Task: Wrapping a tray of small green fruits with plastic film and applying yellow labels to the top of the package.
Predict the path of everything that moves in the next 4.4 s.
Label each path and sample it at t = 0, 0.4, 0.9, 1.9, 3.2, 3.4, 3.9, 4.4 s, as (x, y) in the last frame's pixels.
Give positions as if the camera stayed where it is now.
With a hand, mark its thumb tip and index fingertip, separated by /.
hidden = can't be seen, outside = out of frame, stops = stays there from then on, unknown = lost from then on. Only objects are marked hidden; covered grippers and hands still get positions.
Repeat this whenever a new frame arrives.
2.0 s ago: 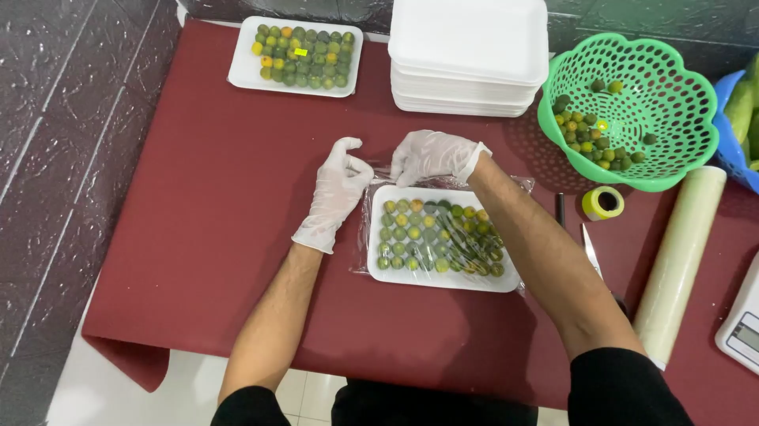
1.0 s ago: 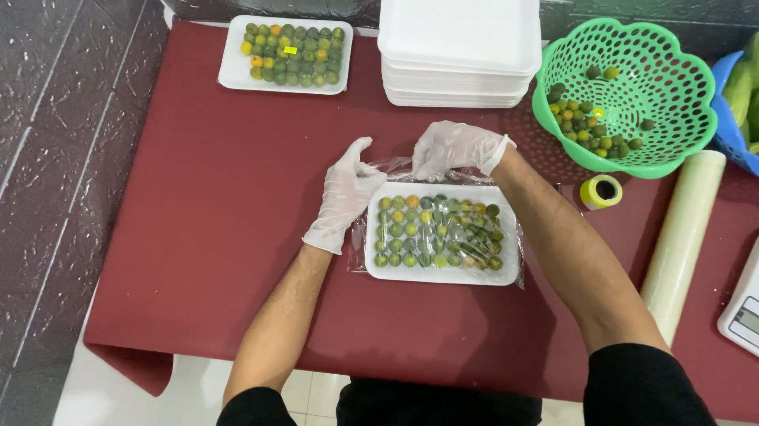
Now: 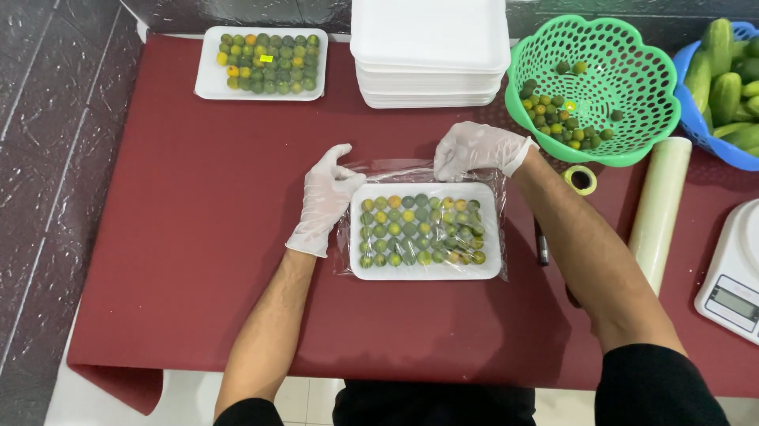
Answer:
left hand: (361, 180)/(352, 148) (360, 179)/(351, 149) (361, 179)/(352, 150) (344, 170)/(348, 148) (354, 183)/(367, 174) (356, 185)/(369, 174) (354, 185)/(369, 174) (356, 186)/(365, 164)
right hand: (437, 183)/(431, 173) (455, 181)/(447, 173) (481, 183)/(472, 174) (508, 159)/(506, 157) (491, 182)/(485, 165) (486, 184)/(480, 176) (491, 179)/(481, 168) (512, 167)/(496, 145)

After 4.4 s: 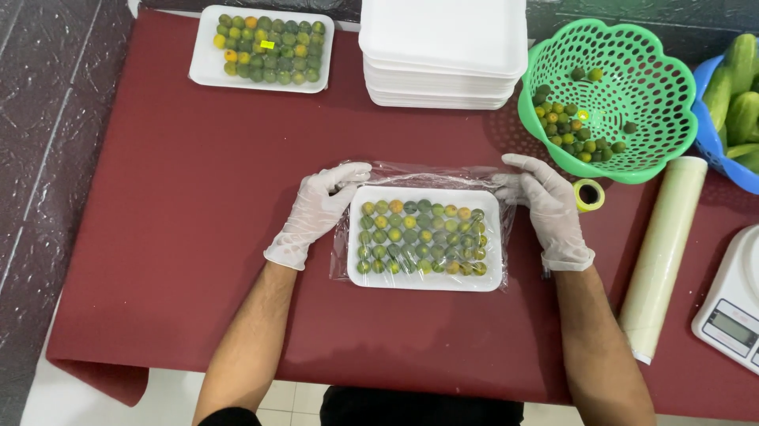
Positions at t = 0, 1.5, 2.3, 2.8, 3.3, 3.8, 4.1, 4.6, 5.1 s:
left hand: (357, 189)/(368, 166) (354, 187)/(370, 174) (355, 190)/(373, 181) (354, 191)/(372, 186) (349, 188)/(370, 185) (351, 191)/(370, 188) (356, 192)/(373, 183) (355, 185)/(369, 177) (355, 178)/(363, 165)
right hand: (522, 179)/(506, 155) (526, 179)/(510, 157) (498, 194)/(492, 184) (505, 196)/(485, 189) (491, 194)/(485, 184) (499, 194)/(484, 184) (497, 195)/(485, 184) (493, 187)/(492, 176) (498, 184)/(496, 173)

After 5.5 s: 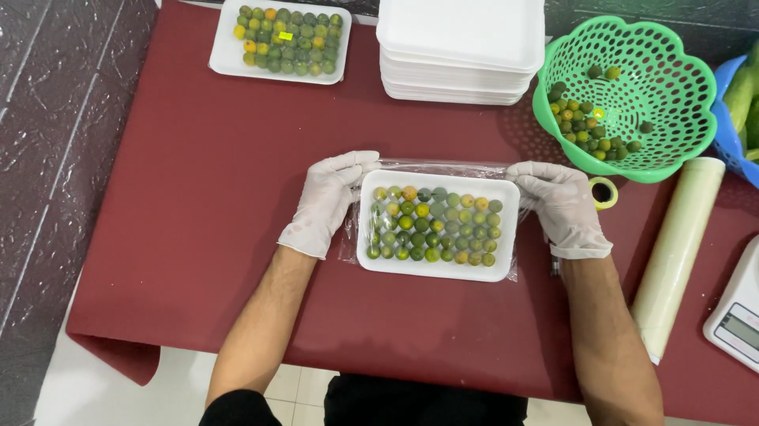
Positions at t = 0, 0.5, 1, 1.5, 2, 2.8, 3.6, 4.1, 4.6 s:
sheet of clear plastic film: (434, 219) (430, 219) (434, 220) (435, 222) (433, 222) (434, 221) (436, 222) (443, 227) (452, 231)
left hand: (363, 167)/(371, 156) (367, 173)/(370, 153) (362, 173)/(367, 159) (364, 170)/(367, 168) (366, 172)/(367, 174) (369, 183)/(368, 167) (378, 172)/(378, 159) (412, 149)/(413, 137) (447, 153)/(455, 140)
right hand: (514, 179)/(509, 168) (496, 203)/(496, 172) (494, 195)/(502, 172) (501, 195)/(504, 194) (501, 195)/(507, 204) (507, 199)/(502, 201) (523, 197)/(528, 188) (520, 183)/(520, 176) (511, 187)/(507, 181)

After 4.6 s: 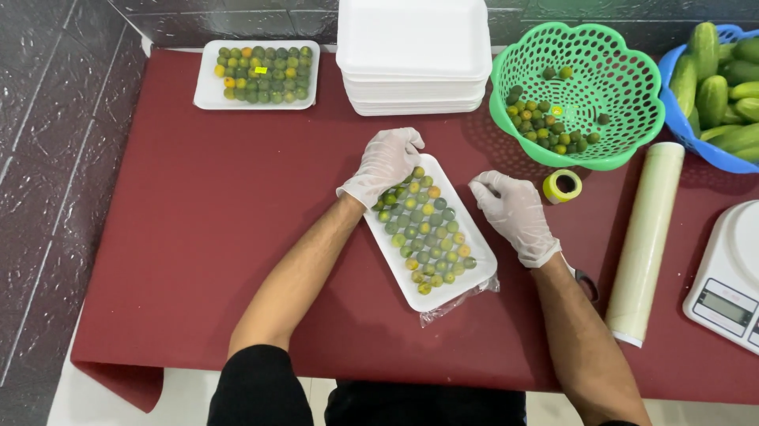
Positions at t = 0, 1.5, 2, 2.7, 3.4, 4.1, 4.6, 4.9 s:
left hand: (415, 160)/(421, 148) (392, 149)/(403, 146) (398, 155)/(401, 158) (392, 140)/(397, 150) (407, 149)/(410, 153) stops
right hand: (475, 186)/(472, 180) (487, 174)/(485, 167) (453, 145)/(451, 139) (414, 158)/(413, 157) (417, 146)/(412, 138) (427, 158)/(429, 158) (424, 160)/(427, 158) (421, 155)/(425, 153)

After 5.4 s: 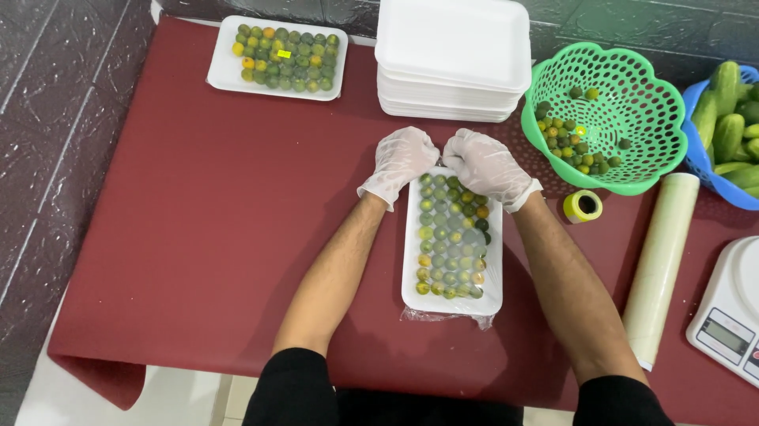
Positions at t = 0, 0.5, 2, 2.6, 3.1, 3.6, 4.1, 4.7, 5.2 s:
right hand: (445, 166)/(448, 160) (444, 162)/(448, 158) (450, 158)/(448, 153) (458, 156)/(450, 150) (459, 158)/(454, 159) (465, 157)/(461, 158) (478, 170)/(475, 160) (483, 161)/(478, 159) (494, 168)/(484, 160)

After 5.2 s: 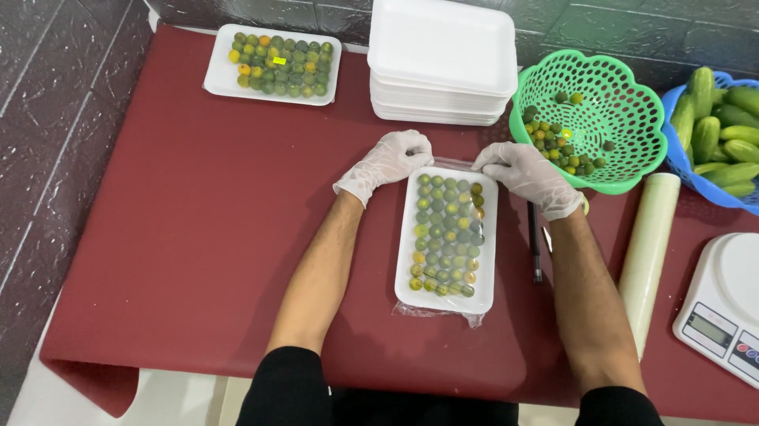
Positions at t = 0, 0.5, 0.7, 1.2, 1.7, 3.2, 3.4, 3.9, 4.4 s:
white foam tray of small green fruits: (446, 238) (446, 238) (446, 238) (446, 238) (446, 238) (444, 246) (443, 252) (439, 256) (443, 249)
sheet of clear plastic film: (446, 238) (446, 238) (446, 238) (446, 237) (447, 236) (446, 246) (444, 252) (441, 256) (444, 250)
left hand: (428, 161)/(426, 160) (428, 159)/(428, 160) (429, 160)/(429, 159) (424, 160)/(427, 159) (425, 157)/(430, 158) (415, 169)/(427, 166) (414, 174)/(426, 170) (423, 175)/(424, 176) (426, 185)/(427, 179)
right hand: (483, 170)/(474, 162) (482, 167)/(478, 160) (484, 166)/(478, 161) (484, 168)/(480, 162) (488, 164)/(481, 160) (484, 172)/(474, 166) (486, 182)/(468, 178) (468, 191)/(464, 182) (475, 183)/(467, 178)

